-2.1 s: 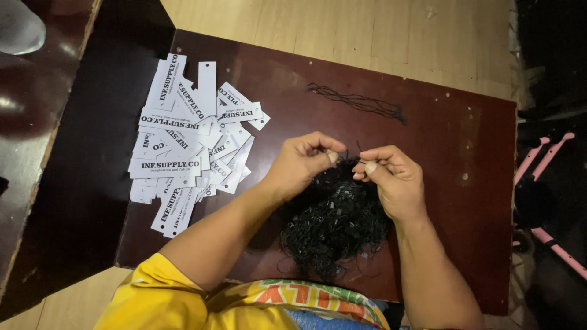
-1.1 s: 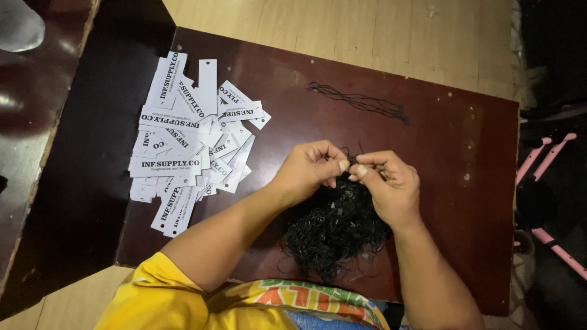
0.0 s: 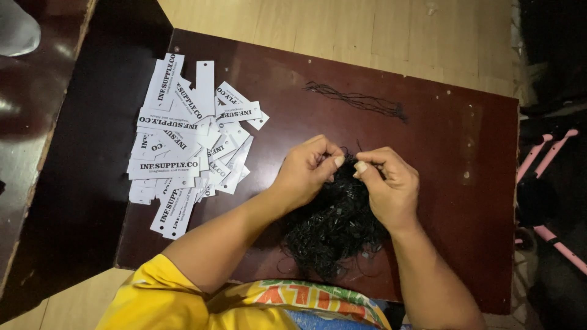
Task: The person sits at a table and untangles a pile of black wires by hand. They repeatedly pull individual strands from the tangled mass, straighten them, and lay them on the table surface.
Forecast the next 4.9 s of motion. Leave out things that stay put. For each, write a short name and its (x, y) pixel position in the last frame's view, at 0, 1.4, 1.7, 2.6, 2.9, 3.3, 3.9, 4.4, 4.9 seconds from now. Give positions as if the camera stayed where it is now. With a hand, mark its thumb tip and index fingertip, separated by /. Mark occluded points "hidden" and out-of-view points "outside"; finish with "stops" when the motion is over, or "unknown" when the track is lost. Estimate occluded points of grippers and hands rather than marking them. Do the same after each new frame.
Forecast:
single black wire strand: (350, 162) (349, 165) (353, 161) (350, 169) (348, 171) (348, 171) (349, 170) (350, 170) (353, 174)
left hand: (341, 157)/(340, 159) (342, 160)/(340, 163) (341, 157)/(336, 160) (342, 161)/(344, 162) (340, 162)/(341, 166) (344, 165)/(344, 171) (347, 167)/(346, 173) (348, 168)/(347, 174) (352, 173)/(349, 181)
right hand: (360, 162)/(358, 156) (356, 163)/(355, 156) (370, 160)/(369, 155) (357, 168)/(361, 160) (356, 170)/(363, 157) (356, 168)/(365, 156) (356, 163)/(354, 166) stops

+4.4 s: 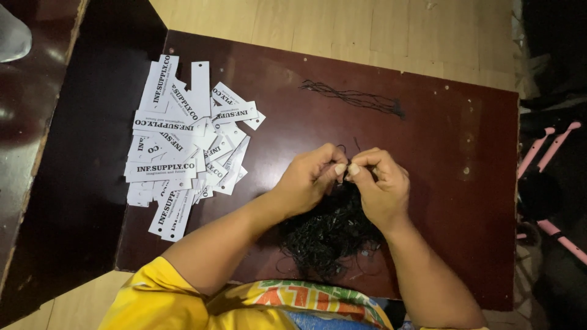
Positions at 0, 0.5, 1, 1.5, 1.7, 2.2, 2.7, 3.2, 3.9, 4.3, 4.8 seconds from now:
single black wire strand: (347, 169) (349, 173) (360, 166) (337, 157) (324, 151) (319, 149) (344, 172) (344, 178) (352, 176) (365, 170) (347, 158)
left hand: (344, 166)/(344, 173) (349, 172)/(345, 180) (346, 173)/(346, 179) (320, 143)/(323, 146) (307, 131)/(314, 136) (283, 119)/(290, 116) (339, 168)/(349, 136) (347, 177)/(347, 128) (356, 188)/(356, 131) (346, 182)/(345, 184) (328, 148)/(329, 149)
right hand: (352, 162)/(351, 168) (352, 170)/(352, 166) (384, 148)/(386, 152) (429, 144)/(429, 146) (409, 154)/(408, 144) (357, 180)/(350, 187) (336, 178)/(339, 156) (344, 170)/(337, 165) (353, 168)/(358, 165) (379, 156)/(379, 156) (368, 161)/(372, 166)

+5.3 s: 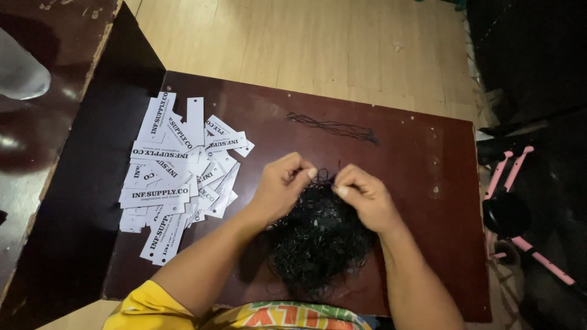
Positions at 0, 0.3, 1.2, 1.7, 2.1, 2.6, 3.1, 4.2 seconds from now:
single black wire strand: (326, 182) (327, 162) (332, 143) (332, 141) (339, 141) stops
left hand: (313, 170)/(312, 174) (295, 153)/(290, 156) (305, 169)/(296, 144) (307, 159)/(289, 128) (316, 169)/(305, 137) (315, 164)/(304, 135) (317, 166)/(313, 136) (315, 168)/(317, 168)
right hand: (337, 187)/(336, 193) (363, 170)/(362, 169) (370, 163)/(368, 152) (374, 159)/(376, 142) (376, 160)/(380, 143) (370, 160)/(372, 147) (361, 174)/(364, 175) (383, 158)/(379, 154)

